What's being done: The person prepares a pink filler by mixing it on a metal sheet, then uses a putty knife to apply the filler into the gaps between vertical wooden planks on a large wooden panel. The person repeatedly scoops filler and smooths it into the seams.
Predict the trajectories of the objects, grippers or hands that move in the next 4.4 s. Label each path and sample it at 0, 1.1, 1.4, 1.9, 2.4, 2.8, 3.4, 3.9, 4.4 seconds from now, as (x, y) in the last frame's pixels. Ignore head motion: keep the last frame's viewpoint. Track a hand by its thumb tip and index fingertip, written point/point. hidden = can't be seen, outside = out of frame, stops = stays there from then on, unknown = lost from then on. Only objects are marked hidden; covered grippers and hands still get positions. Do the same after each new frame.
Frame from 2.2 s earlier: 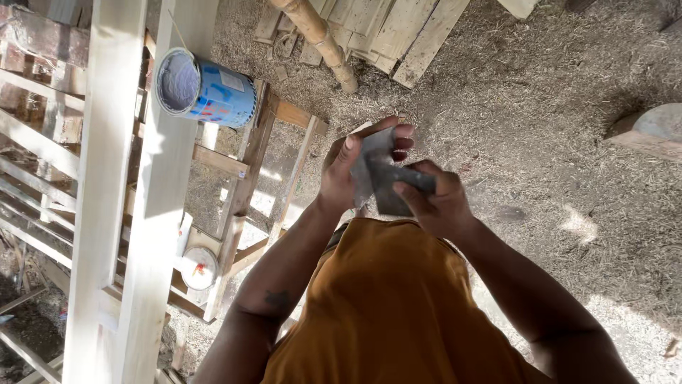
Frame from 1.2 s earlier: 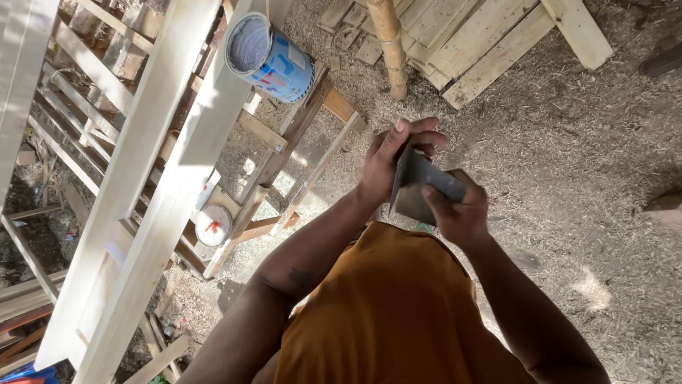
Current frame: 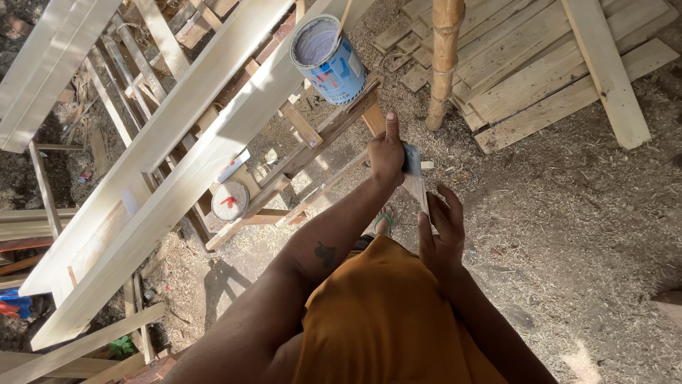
large grey metal mixing sheet: (413, 177) (415, 179) (419, 148) (446, 163) (496, 186) (480, 213) (430, 156) (376, 149) (332, 132)
small flat metal putty knife: (424, 201) (439, 207) (470, 197) (483, 201) (497, 205) (536, 200) (474, 201) (458, 169) (399, 196)
left hand: (390, 115)/(405, 140) (399, 156)/(415, 165) (409, 152)/(425, 121) (455, 187)/(461, 136) (498, 199)/(511, 154) (478, 201)/(478, 197) (417, 133)/(432, 129) (355, 130)/(368, 130) (325, 141)/(322, 134)
right hand: (423, 218)/(426, 200) (444, 197)/(443, 190) (466, 199)/(469, 187) (439, 212)/(445, 190) (486, 215)/(498, 196) (545, 210)/(564, 194) (489, 188)/(486, 190) (477, 164)/(481, 148) (389, 142)/(387, 156)

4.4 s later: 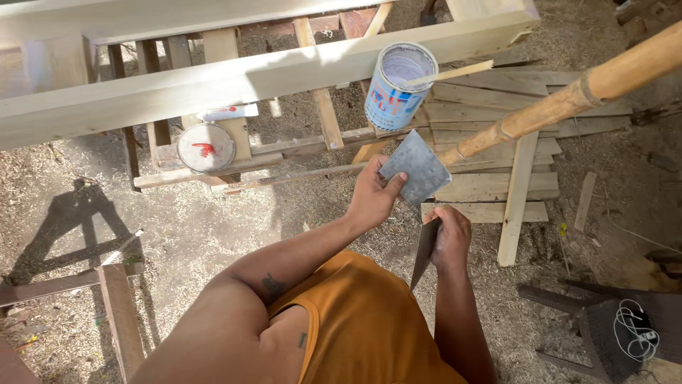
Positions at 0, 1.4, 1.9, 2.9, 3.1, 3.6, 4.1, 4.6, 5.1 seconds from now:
large grey metal mixing sheet: (416, 169) (452, 160) (501, 153) (313, 79) (318, 94) (336, 88) (374, 62) (375, 58) (397, 57)
small flat metal putty knife: (425, 251) (366, 179) (403, 173) (454, 131) (455, 90) (466, 106) (520, 124) (548, 114) (550, 117)
long wooden stirring stick: (447, 75) (447, 75) (447, 75) (448, 75) (459, 40) (459, 66) (491, 82) (518, 68) (484, 91)
left hand: (404, 173)/(401, 163) (330, 157)/(343, 162) (329, 186)/(338, 167) (293, 55)/(322, 68) (307, 83)/(314, 87) (324, 76)/(328, 76) (360, 56)/(364, 49) (367, 57)/(371, 45) (383, 41)/(393, 39)
right hand: (443, 202)/(431, 211) (415, 158)/(405, 154) (461, 150)/(447, 140) (456, 86)/(458, 82) (456, 44)/(448, 53) (472, 68)/(460, 73) (539, 89)/(517, 85) (577, 74)/(552, 69) (501, 109)/(505, 96)

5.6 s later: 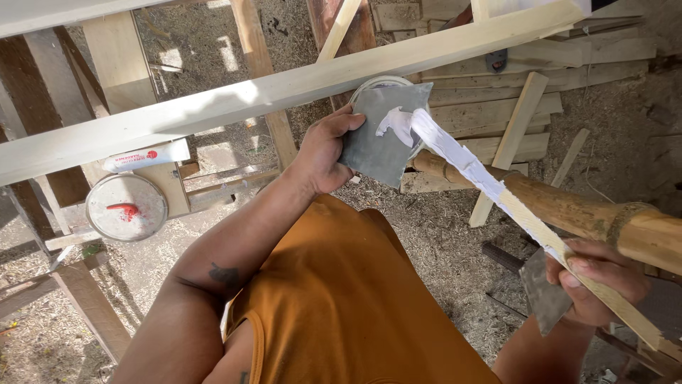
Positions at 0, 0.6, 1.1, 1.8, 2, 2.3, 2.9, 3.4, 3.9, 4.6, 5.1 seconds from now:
large grey metal mixing sheet: (385, 130) (335, 124) (69, 218) (38, 311) (38, 324) (40, 332) (74, 297) (201, 356) outside outside outside
small flat metal putty knife: (547, 288) (528, 274) (383, 241) (130, 226) (132, 226) (137, 223) (127, 278) outside outside outside outside
long wooden stirring stick: (533, 226) (544, 194) (433, 163) hidden hidden hidden hidden hidden hidden hidden hidden
left hand: (358, 115)/(377, 104) (298, 113)/(320, 107) (19, 235)/(48, 208) outside/(18, 308) outside/(25, 323) (2, 351)/(28, 328) (51, 316)/(62, 291) (175, 372)/(191, 343) outside outside outside
right hand: (568, 278)/(580, 265) (584, 240)/(568, 226) (396, 205)/(392, 211) (132, 230)/(128, 222) (135, 229)/(131, 221) (141, 226)/(134, 219) (114, 270)/(113, 256) outside outside outside outside

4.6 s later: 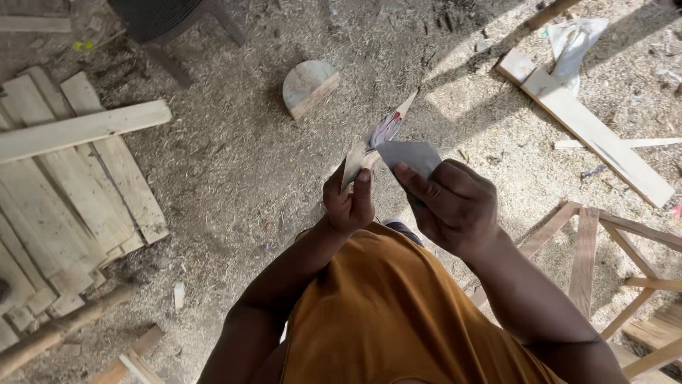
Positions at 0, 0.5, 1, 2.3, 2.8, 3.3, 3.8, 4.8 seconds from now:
large grey metal mixing sheet: (375, 139) outside outside outside outside outside outside outside
small flat metal putty knife: (410, 160) outside outside outside outside outside outside outside
left hand: (362, 175)/(364, 158) outside outside outside outside outside outside outside
right hand: (408, 173)/(403, 160) outside outside outside outside outside outside outside

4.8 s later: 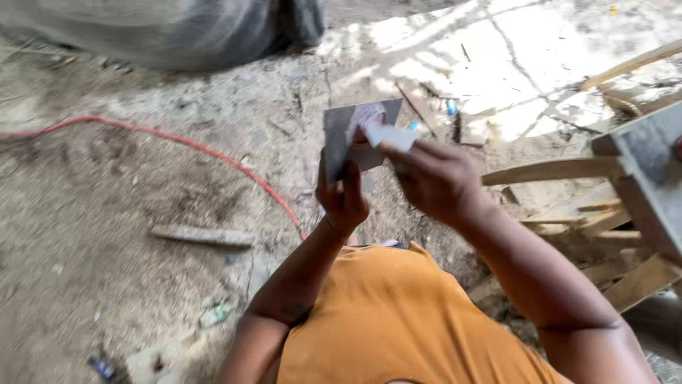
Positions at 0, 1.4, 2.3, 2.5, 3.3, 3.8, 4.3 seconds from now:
large grey metal mixing sheet: (359, 137) outside outside outside outside outside outside
small flat metal putty knife: (389, 138) outside outside outside outside outside outside
left hand: (350, 171)/(342, 155) outside outside outside outside outside outside
right hand: (405, 160)/(394, 145) outside outside outside outside outside outside

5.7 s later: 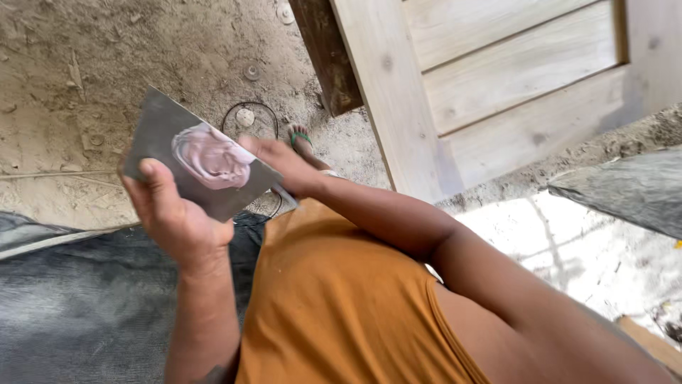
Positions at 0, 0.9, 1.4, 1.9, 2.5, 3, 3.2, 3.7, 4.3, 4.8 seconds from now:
large grey metal mixing sheet: (198, 155) outside outside outside outside outside outside outside outside outside
small flat metal putty knife: (283, 198) outside outside outside outside outside outside outside outside outside
left hand: (161, 168)/(169, 150) outside outside outside outside outside outside outside outside outside
right hand: (246, 135)/(226, 147) outside outside outside outside outside outside outside outside outside

